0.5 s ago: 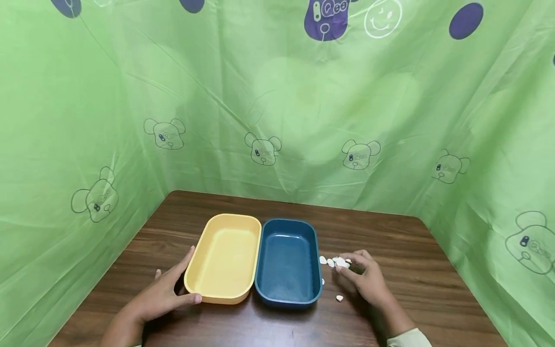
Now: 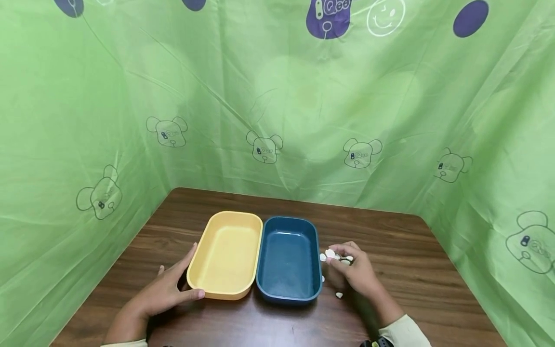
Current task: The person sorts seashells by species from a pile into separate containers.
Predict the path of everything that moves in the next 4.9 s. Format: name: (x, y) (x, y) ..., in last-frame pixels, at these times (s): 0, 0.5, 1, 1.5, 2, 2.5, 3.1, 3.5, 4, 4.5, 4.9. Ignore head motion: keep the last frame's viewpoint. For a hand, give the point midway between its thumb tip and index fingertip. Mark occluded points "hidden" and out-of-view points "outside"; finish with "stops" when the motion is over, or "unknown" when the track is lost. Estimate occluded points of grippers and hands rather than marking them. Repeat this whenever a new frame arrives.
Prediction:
large white seashell: (330, 254) (317, 251) (315, 248) (304, 269) stops
right hand: (328, 257) (315, 254) (312, 251) (312, 247) (335, 243) (349, 247) (347, 261) (344, 267) stops

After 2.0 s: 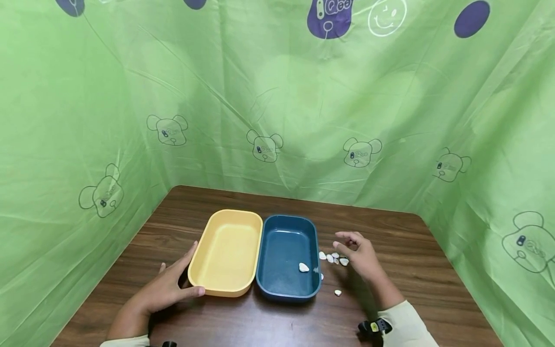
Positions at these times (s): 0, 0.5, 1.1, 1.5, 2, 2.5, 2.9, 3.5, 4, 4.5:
white seashell: (343, 261) (343, 261) (343, 261) (344, 261) (345, 261) (345, 262) (345, 262) (346, 259) (343, 252) (333, 244)
right hand: (334, 241) (347, 245) (346, 259) (342, 265) (343, 266) (344, 267) (344, 267) (344, 263) (342, 256) (331, 249)

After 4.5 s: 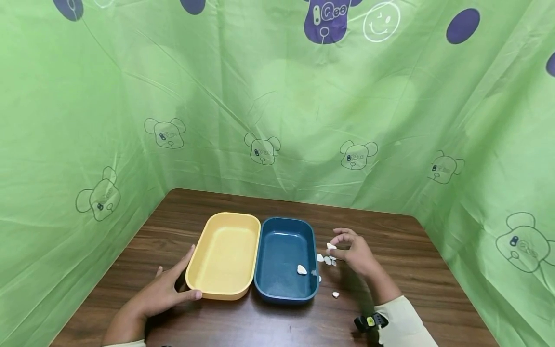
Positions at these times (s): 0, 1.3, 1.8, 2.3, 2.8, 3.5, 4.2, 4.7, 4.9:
white seashell: (331, 246) (281, 269) stops
right hand: (328, 251) (303, 243) (310, 242) (317, 242) (321, 247) (324, 254) (328, 256) (327, 259) (326, 262)

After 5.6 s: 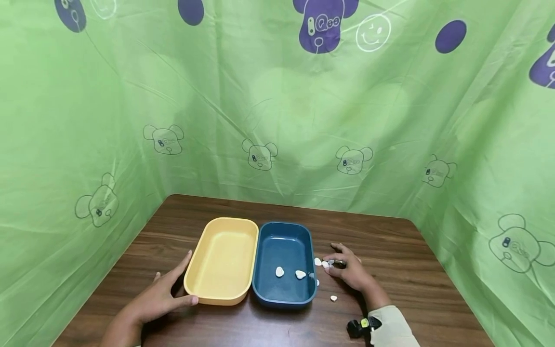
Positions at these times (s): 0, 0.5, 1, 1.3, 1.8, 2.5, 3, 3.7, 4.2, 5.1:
white seashell: (325, 264) (325, 264) (326, 264) (327, 262) (329, 257) (327, 250) (322, 245) (311, 246) (307, 246) (298, 267)
right hand: (323, 268) (324, 268) (325, 267) (325, 265) (327, 260) (326, 254) (321, 249) (309, 250) stops

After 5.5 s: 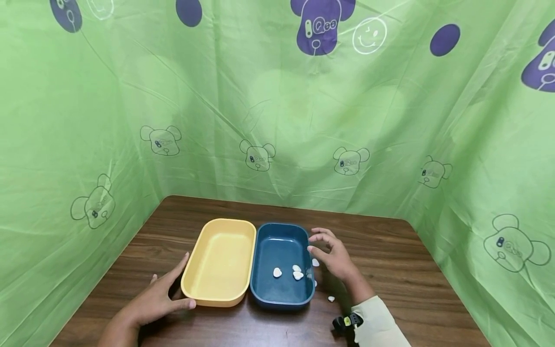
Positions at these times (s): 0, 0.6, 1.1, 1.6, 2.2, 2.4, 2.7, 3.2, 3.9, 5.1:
white seashell: (315, 262) (315, 262) (315, 262) (315, 262) (315, 262) (315, 261) (315, 262) (318, 262) (320, 260) (324, 251)
right hand: (308, 246) (316, 250) (319, 255) (319, 259) (314, 263) (314, 264) (315, 266) (318, 266) (319, 264) (324, 254)

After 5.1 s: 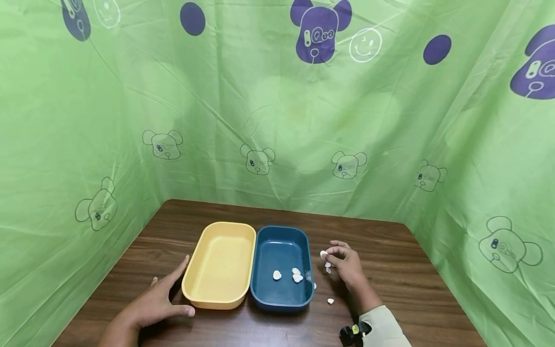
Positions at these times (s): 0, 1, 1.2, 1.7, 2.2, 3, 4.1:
white seashell: (323, 254) (315, 248) (312, 248) (307, 249) (282, 262) stops
right hand: (323, 256) (314, 250) (311, 249) (307, 251) (308, 250) (316, 252) (320, 266)

